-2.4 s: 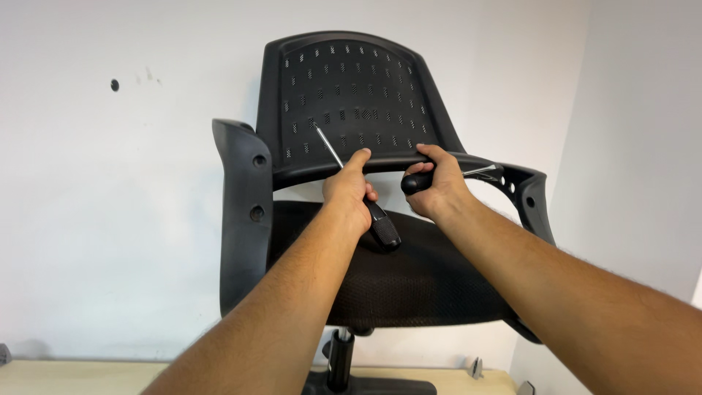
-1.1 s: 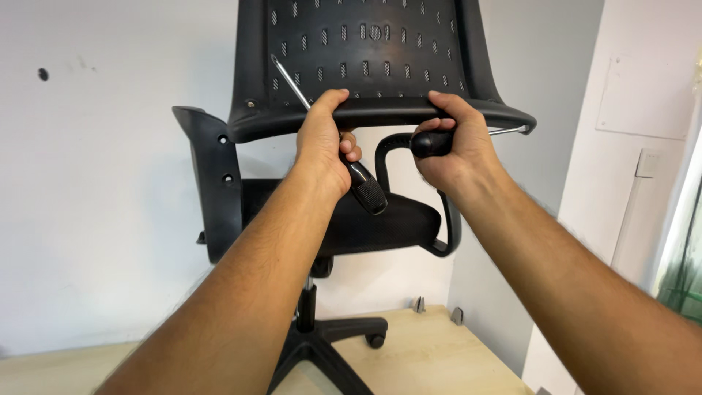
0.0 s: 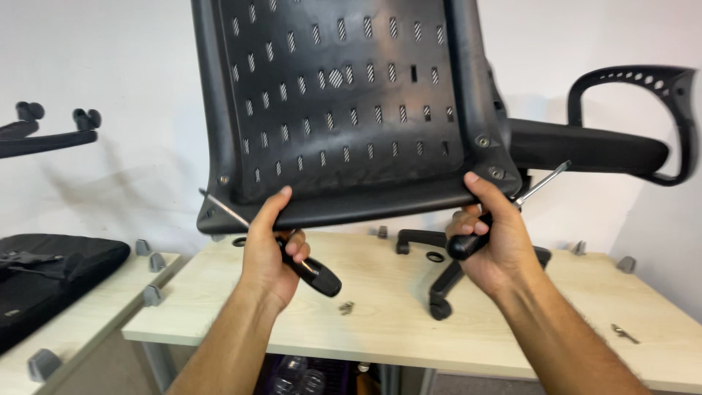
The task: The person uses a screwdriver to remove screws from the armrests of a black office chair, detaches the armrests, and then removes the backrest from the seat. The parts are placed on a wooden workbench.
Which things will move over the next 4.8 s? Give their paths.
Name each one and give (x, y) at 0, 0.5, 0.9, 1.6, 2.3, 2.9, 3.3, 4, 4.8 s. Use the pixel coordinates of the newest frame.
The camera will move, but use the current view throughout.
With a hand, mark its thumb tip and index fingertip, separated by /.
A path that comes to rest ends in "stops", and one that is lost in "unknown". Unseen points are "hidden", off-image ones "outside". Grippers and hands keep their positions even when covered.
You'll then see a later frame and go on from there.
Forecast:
black perforated chair backrest: (346, 99) (259, 168) (280, 210) (265, 222) (351, 216) stops
black office chair with armrests and wheeled base: (570, 154) (570, 154) (570, 154) (570, 154) (570, 154) (570, 154) (570, 154) (541, 155) (533, 167)
Phillips screwdriver with long glossy dark handle: (280, 248) (257, 279) (270, 293) (266, 287) (289, 278) (394, 234) (396, 181) (440, 134) (432, 152)
flathead screwdriver with rounded black handle: (499, 217) (395, 259) (376, 294) (371, 295) (385, 287) (404, 216) (403, 168) (450, 119) (437, 141)
left hand: (285, 189)/(285, 214) (264, 241)/(262, 252) (280, 265)/(274, 277) (280, 261)/(280, 272) (304, 242)/(316, 265) (406, 201)/(421, 219) (407, 141)/(409, 150) (490, 97)/(465, 114) (482, 119)/(448, 145)
right hand: (471, 178)/(484, 199) (378, 234)/(387, 244) (365, 270)/(371, 279) (363, 272)/(358, 288) (379, 272)/(374, 281) (399, 235)/(411, 224) (581, 199)/(561, 211) outside/(700, 193) outside/(678, 157)

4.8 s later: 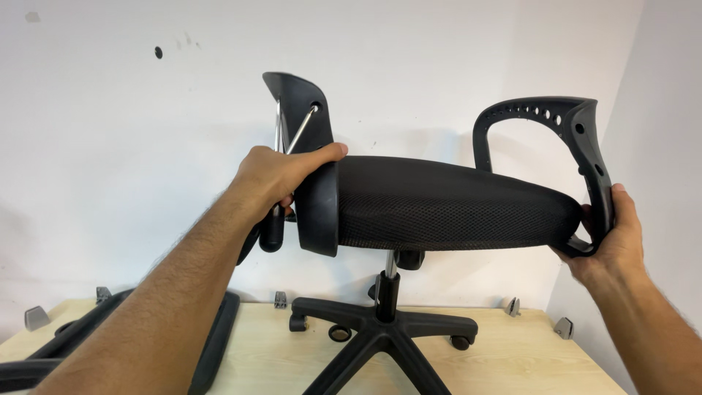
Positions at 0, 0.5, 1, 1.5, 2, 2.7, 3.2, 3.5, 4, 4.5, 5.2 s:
black office chair with armrests and wheeled base: (422, 214) (403, 195) (357, 191) (334, 204) (324, 227) (330, 250) (342, 260) (349, 272) (356, 281) (325, 280) (309, 282)
Phillips screwdriver with long glossy dark handle: (269, 203) (211, 218) (163, 312) (153, 364) outside outside outside outside outside outside outside
flathead screwdriver with rounded black handle: (275, 187) (220, 200) (171, 292) (159, 344) (182, 394) outside outside outside outside outside outside
left hand: (337, 153)/(300, 189) (273, 157)/(249, 196) (199, 237)/(197, 280) (181, 286)/(179, 325) (196, 331)/(186, 372) (226, 367)/outside (254, 381)/outside (263, 391)/outside outside (257, 368)/outside (187, 355)/(235, 350)
right hand: (620, 190)/(592, 203) (592, 133)/(568, 150) (448, 70)/(468, 87) (378, 76)/(408, 72) (333, 111)/(365, 95) (313, 151)/(341, 122) (317, 169)/(342, 142) (317, 181)/(344, 155) (303, 225)/(340, 196) (286, 261)/(326, 212) (292, 338)/(289, 287)

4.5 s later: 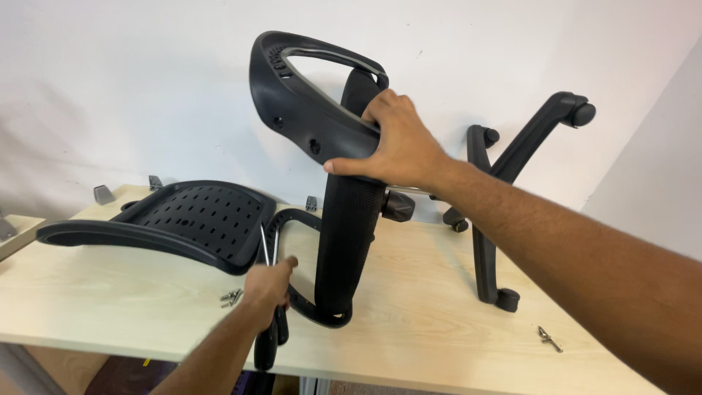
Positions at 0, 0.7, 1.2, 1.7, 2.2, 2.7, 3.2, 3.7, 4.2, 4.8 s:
black office chair with armrests and wheeled base: (356, 203) (355, 213) (352, 207) (359, 187) (363, 179) (350, 179) (335, 175) (354, 193) (377, 216) (378, 227)
Phillips screwdriver with long glossy dark handle: (269, 307) (283, 293) (277, 259) (287, 240) (318, 208) (302, 201) (242, 208) (261, 255) (293, 293) (276, 300)
flathead screwdriver with rounded black handle: (274, 291) (281, 279) (266, 249) (275, 219) (304, 189) (286, 181) (232, 192) (257, 244) (287, 289) (271, 301)
left hand: (296, 261)/(292, 282) (258, 227)/(290, 233) (316, 196)/(294, 224) (322, 175)/(300, 204) (345, 150)/(325, 175) (322, 142)/(307, 169) (244, 145)/(249, 175) (247, 200)/(258, 229) (277, 261)/(288, 287) (273, 275)/(288, 300)
right hand: (333, 171)/(370, 136) (336, 227)/(334, 192) (428, 199)/(408, 208) (461, 202)/(446, 227) (480, 178)/(460, 195) (446, 174)/(443, 176) (464, 134)/(464, 137) (457, 95)/(464, 98) (417, 106)/(424, 107) (398, 110)/(404, 113)

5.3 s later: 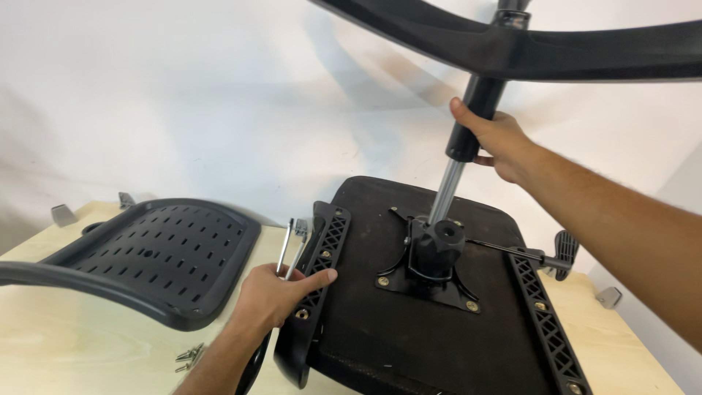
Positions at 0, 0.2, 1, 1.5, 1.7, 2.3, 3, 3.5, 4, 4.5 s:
black office chair with armrests and wheeled base: (422, 280) (424, 282) (424, 290) (419, 283) (411, 280) (421, 294) stops
Phillips screwdriver with long glossy dark handle: (271, 296) (279, 297) (252, 338) (250, 341) (240, 351) (301, 332) (425, 356) (435, 361) (425, 319) (381, 309)
flathead screwdriver with rounded black handle: (281, 291) (288, 293) (269, 314) (266, 318) (259, 320) (311, 290) (373, 337) (349, 308) (363, 304) (403, 263)
left hand: (331, 276)/(300, 291) (331, 290)/(293, 300) (311, 274)/(281, 311) (306, 281)/(274, 314) (298, 279)/(274, 316) (331, 256)/(341, 278) (381, 320)/(385, 323) (370, 329)/(338, 296) (369, 293)/(369, 295) (355, 257)/(363, 282)
right hand: (454, 104)/(467, 125) (454, 112)/(472, 127) (506, 326)/(544, 329) (505, 305)/(525, 309) (498, 299)/(522, 306) (423, 372)/(422, 338) (420, 370)/(426, 359) (436, 377)/(447, 352) (435, 335)/(455, 314) (404, 249)/(413, 267)

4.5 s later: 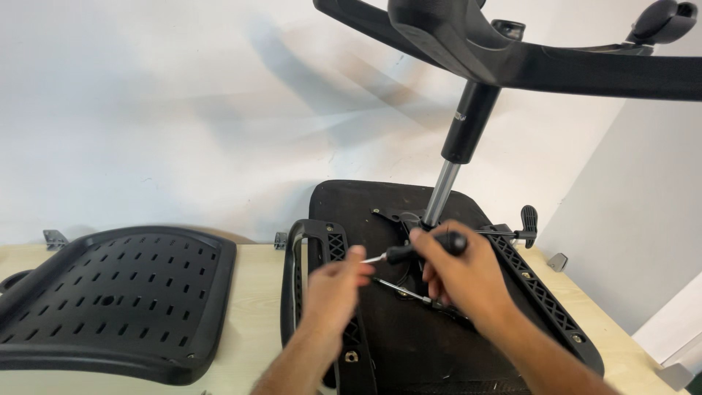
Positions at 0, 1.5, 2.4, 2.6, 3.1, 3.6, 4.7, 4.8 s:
flathead screwdriver with rounded black handle: (411, 251) (350, 222) (353, 224) (355, 223) (360, 223) (361, 219) (346, 215) (350, 218)
left hand: (356, 255)/(364, 277) (333, 282)/(315, 303) (333, 281)/(314, 302) (333, 280)/(311, 303) (328, 283)/(323, 306) (324, 282)/(313, 303) (323, 276)/(324, 295) (324, 276)/(320, 296)
right hand: (412, 237)/(419, 252) (341, 189)/(347, 186) (354, 195)/(356, 176) (353, 184)/(360, 183) (362, 185)/(367, 173) (365, 188)/(367, 173) (349, 176)/(349, 164) (346, 176)/(352, 171)

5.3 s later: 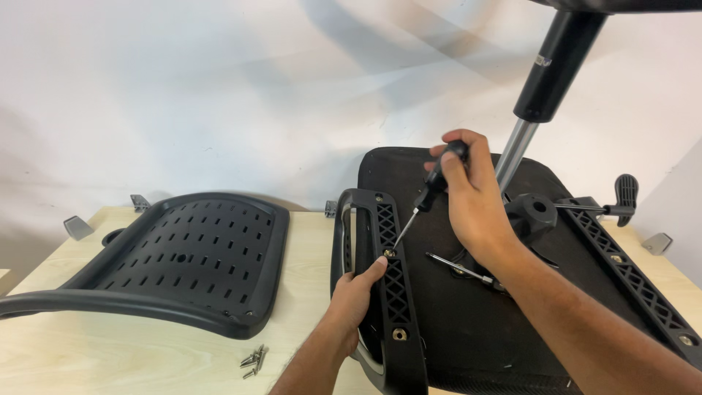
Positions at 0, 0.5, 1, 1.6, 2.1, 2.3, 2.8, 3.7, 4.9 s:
flathead screwdriver with rounded black handle: (423, 199) (416, 197) (416, 197) (404, 194) (419, 197) (424, 196) (427, 195) (421, 195) (418, 196)
right hand: (440, 152)/(439, 139) (429, 154)/(438, 132) (412, 163)/(428, 142) (417, 165)/(405, 130) (412, 155)/(431, 143) (422, 164)/(439, 148) (430, 165)/(446, 151) (425, 178)/(436, 144) (421, 158)/(420, 143)

